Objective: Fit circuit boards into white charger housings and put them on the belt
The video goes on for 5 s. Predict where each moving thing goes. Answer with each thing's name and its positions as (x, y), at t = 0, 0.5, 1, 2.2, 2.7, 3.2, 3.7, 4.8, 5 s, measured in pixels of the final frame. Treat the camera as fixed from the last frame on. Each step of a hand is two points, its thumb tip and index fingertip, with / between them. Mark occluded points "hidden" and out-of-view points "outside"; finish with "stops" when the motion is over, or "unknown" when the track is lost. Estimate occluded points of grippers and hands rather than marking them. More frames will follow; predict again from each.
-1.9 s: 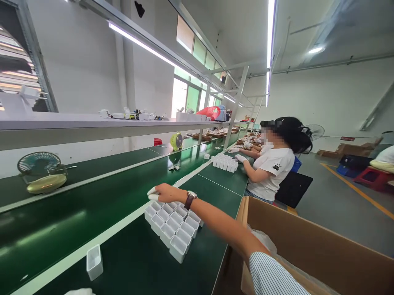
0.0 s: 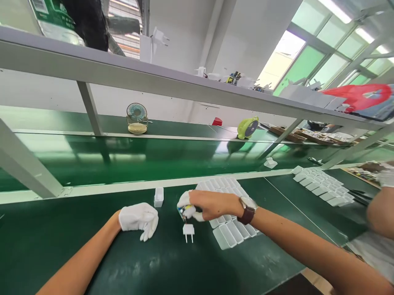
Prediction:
white charger housing: (159, 197) (159, 197) (150, 202) (142, 222) stops
circuit board with wired white plug: (187, 215) (176, 236) (178, 216) (147, 219) (145, 220) (145, 220) (146, 220) (140, 224) (139, 222)
left hand: (155, 215)/(152, 230) (153, 191)/(151, 182) (154, 212)/(153, 192) (147, 221)/(147, 205) (146, 221)/(148, 207) (147, 222)/(147, 207) (146, 225)/(148, 207) (144, 233)/(149, 208) (145, 223)/(147, 204)
right hand: (197, 213)/(183, 214) (180, 247)/(178, 219) (180, 220)/(178, 198) (159, 227)/(151, 212) (159, 227)/(149, 211) (158, 228)/(150, 211) (155, 228)/(153, 208) (155, 226)/(144, 220) (154, 227)/(143, 219)

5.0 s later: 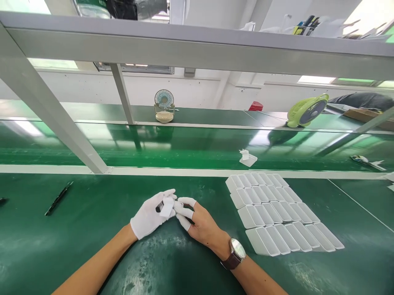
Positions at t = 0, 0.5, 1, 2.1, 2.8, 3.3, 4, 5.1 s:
circuit board with wired white plug: (167, 207) (171, 194) (165, 203) (164, 201) (164, 202) (163, 201) (164, 203) (171, 196)
left hand: (172, 209)/(174, 191) (165, 213)/(158, 177) (167, 207)/(165, 183) (168, 204)/(167, 188) (168, 203)/(167, 188) (169, 204)/(168, 188) (168, 208)/(168, 187) (167, 216)/(162, 181)
right hand: (180, 214)/(171, 205) (180, 207)/(171, 198) (177, 211)/(171, 199) (174, 208)/(172, 201) (175, 209)/(171, 197) (175, 210)/(168, 199) (175, 213)/(166, 205) (178, 208)/(169, 200)

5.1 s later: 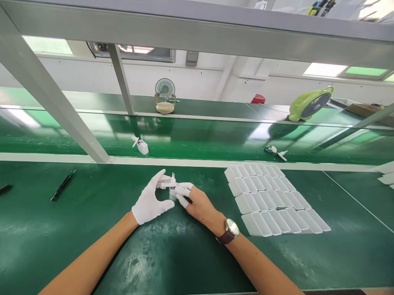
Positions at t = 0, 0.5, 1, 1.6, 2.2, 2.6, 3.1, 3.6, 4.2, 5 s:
left hand: (169, 203)/(164, 171) (171, 196)/(168, 175) (171, 194)/(170, 179) (176, 197)/(176, 184) (176, 200)/(175, 193) (175, 202)/(176, 196) (178, 203)/(176, 197) (177, 202)/(176, 196) stops
right hand: (179, 197)/(170, 189) (179, 197)/(174, 188) (180, 200)/(176, 186) (186, 185)/(179, 188) (176, 205)/(177, 192) (179, 208)/(177, 197) (178, 208)/(179, 201) (179, 208)/(178, 198) (182, 207)/(181, 198) (183, 208)/(183, 198)

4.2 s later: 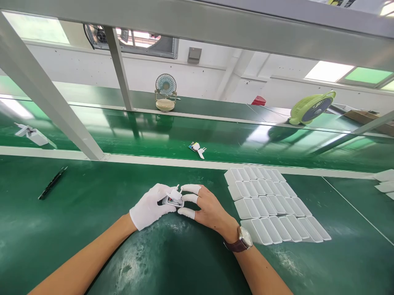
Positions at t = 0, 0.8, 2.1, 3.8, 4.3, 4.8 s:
white charger housing: (175, 202) (175, 201) (171, 199) (50, 133) stops
circuit board with wired white plug: (175, 197) (176, 196) (191, 198) (31, 139) stops
white charger housing: (251, 230) (251, 230) (251, 230) (256, 231) (226, 203) (203, 182)
left hand: (172, 203)/(177, 196) (171, 203)/(176, 195) (170, 203)/(170, 194) (250, 233)/(253, 231) (225, 209)/(227, 215) (198, 176)/(201, 162)
right hand: (180, 209)/(180, 199) (181, 209)/(182, 199) (184, 198)/(177, 191) unknown

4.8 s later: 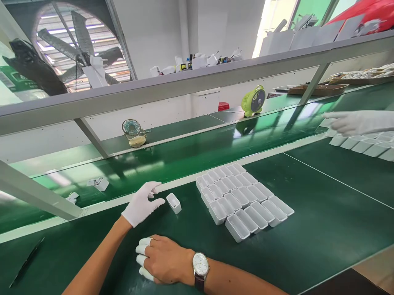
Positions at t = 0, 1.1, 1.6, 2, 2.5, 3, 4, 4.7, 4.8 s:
white charger housing: (174, 203) (174, 203) (174, 203) (174, 203) (174, 203) (174, 203) (148, 209) (142, 227) (142, 228)
circuit board with wired white plug: (73, 197) (73, 197) outside outside (164, 231) (173, 237) (182, 223) (167, 222) (168, 224)
left hand: (162, 199)/(162, 185) (13, 225)/(9, 226) unknown

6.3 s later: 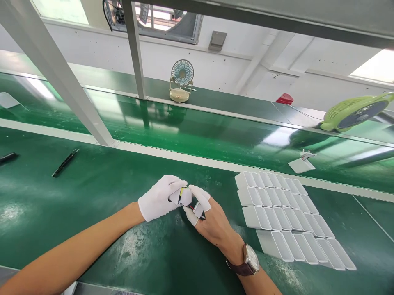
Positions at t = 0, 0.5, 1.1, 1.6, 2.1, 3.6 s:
circuit board with wired white plug: (185, 197) (186, 196) (185, 196) (186, 199) (174, 184) (173, 189)
left hand: (179, 195)/(187, 183) (179, 195)/(186, 182) (180, 196)/(186, 182) (179, 198)/(189, 183) (177, 188)/(180, 183) (173, 184)/(175, 173)
right hand: (189, 205)/(187, 185) (191, 205)/(188, 185) (191, 205)/(190, 184) (187, 206)/(186, 185) (188, 203)/(181, 189) (180, 197)/(174, 185)

